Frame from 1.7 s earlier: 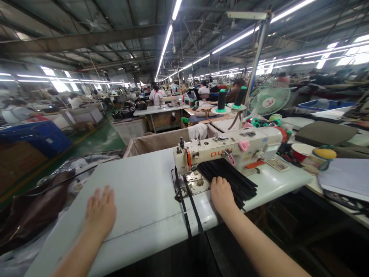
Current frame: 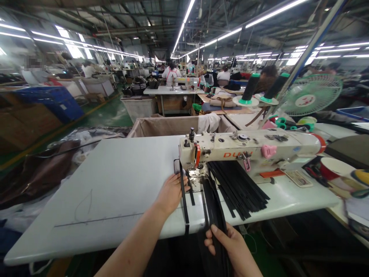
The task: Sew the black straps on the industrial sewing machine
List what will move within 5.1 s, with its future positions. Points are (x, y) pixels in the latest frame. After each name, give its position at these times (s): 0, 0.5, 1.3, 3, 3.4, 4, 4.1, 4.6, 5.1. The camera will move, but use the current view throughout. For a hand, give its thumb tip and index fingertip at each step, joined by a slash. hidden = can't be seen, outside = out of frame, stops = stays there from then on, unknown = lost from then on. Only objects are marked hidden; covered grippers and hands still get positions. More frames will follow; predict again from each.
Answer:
long chain of black straps: (184, 196) (180, 194) (174, 197) hidden hidden hidden (178, 203) (181, 200) (180, 193)
bunch of black straps: (214, 215) (217, 214) (214, 215) (206, 205) (206, 205) (207, 205) (206, 207) (209, 211) (215, 211)
single black strap: (191, 192) (189, 182) hidden hidden hidden hidden hidden hidden hidden
right hand: (209, 222)/(210, 227) (210, 224)/(210, 225) (209, 222)/(208, 229) (196, 211)/(200, 217) (196, 210)/(200, 217) (198, 212)/(201, 215) (198, 213)/(200, 215) (214, 212)/(205, 221) (209, 218)/(210, 224)

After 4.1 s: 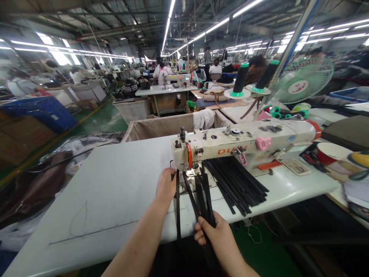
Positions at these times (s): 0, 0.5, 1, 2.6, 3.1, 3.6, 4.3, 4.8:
long chain of black straps: (178, 204) (181, 201) (179, 194) (179, 198) (179, 198) (179, 198) (176, 198) (180, 198)
bunch of black straps: (205, 206) (208, 210) (214, 210) (213, 209) (205, 208) (205, 206) (206, 206) (209, 209)
left hand: (177, 172)/(177, 173) (183, 182)/(186, 179) (186, 188)/(187, 181) (178, 168)/(181, 166) unknown
right hand: (196, 214)/(200, 215) (212, 212)/(205, 221) (208, 219)/(210, 224) (207, 226)/(208, 221) (198, 218)/(201, 221) (196, 213)/(202, 221) (197, 213)/(200, 219) (209, 218)/(203, 224)

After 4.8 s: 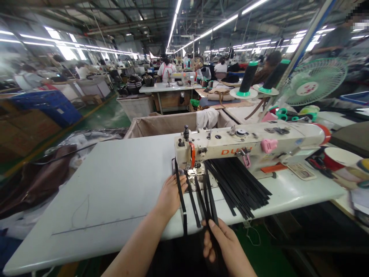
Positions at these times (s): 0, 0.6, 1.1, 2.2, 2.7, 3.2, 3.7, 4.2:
long chain of black straps: (181, 196) (181, 190) (179, 195) hidden hidden (170, 196) (184, 201) (183, 199)
right hand: (210, 218)/(203, 224) (208, 223)/(207, 226) (206, 226)/(206, 225) (199, 216)/(200, 215) (199, 213)/(200, 212) (200, 214)/(200, 213) (207, 217)/(202, 222) (212, 221)/(211, 228)

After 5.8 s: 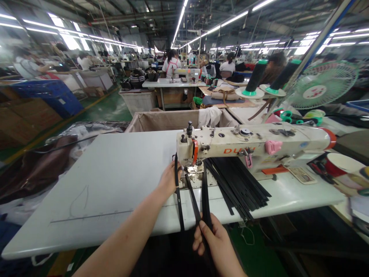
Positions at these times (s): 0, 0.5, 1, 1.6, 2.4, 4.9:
bunch of black straps: (206, 206) (204, 206) (204, 203) (207, 204) (210, 213) (204, 204)
left hand: (180, 170)/(184, 166) (185, 160)/(185, 158) unknown
right hand: (200, 217)/(199, 217) (197, 210)/(197, 212) (197, 208)/(197, 213) (203, 212)/(198, 217) (215, 251)/(207, 248) (197, 212)/(199, 208)

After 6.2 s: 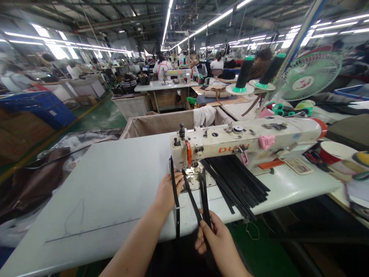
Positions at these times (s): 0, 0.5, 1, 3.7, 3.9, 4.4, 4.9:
bunch of black straps: (206, 208) (208, 211) (207, 212) (201, 208) (203, 209) (227, 188) hidden
left hand: (182, 179)/(185, 176) (184, 183)/(186, 177) (184, 184)/(186, 177) (177, 162)/(180, 162) (181, 176)/(184, 174) (184, 186)/(187, 179) (185, 186)/(188, 179)
right hand: (199, 217)/(199, 211) (207, 219)/(201, 224) (204, 222)/(201, 226) (197, 219)/(193, 225) (201, 218)/(199, 228) (230, 193)/(228, 187) (223, 190)/(230, 180)

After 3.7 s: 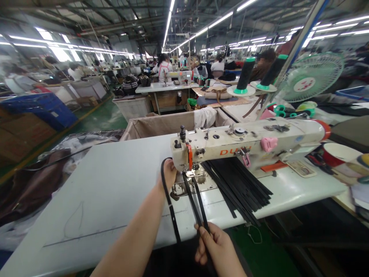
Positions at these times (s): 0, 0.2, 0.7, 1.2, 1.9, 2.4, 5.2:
long chain of black straps: (169, 200) (180, 204) (181, 202) (180, 196) (179, 198) (180, 200) hidden
bunch of black straps: (202, 212) (204, 213) (228, 191) hidden hidden hidden hidden
bunch of black straps: hidden hidden hidden (225, 184) (217, 181) (222, 203) (209, 209)
left hand: (178, 164)/(180, 164) (182, 179)/(184, 177) (184, 188)/(187, 181) stops
right hand: (198, 223)/(194, 229) (202, 223)/(200, 233) (231, 196)/(230, 190) (224, 193)/(232, 183) (224, 191)/(223, 189) (214, 206)/(215, 210) (198, 223)/(201, 232)

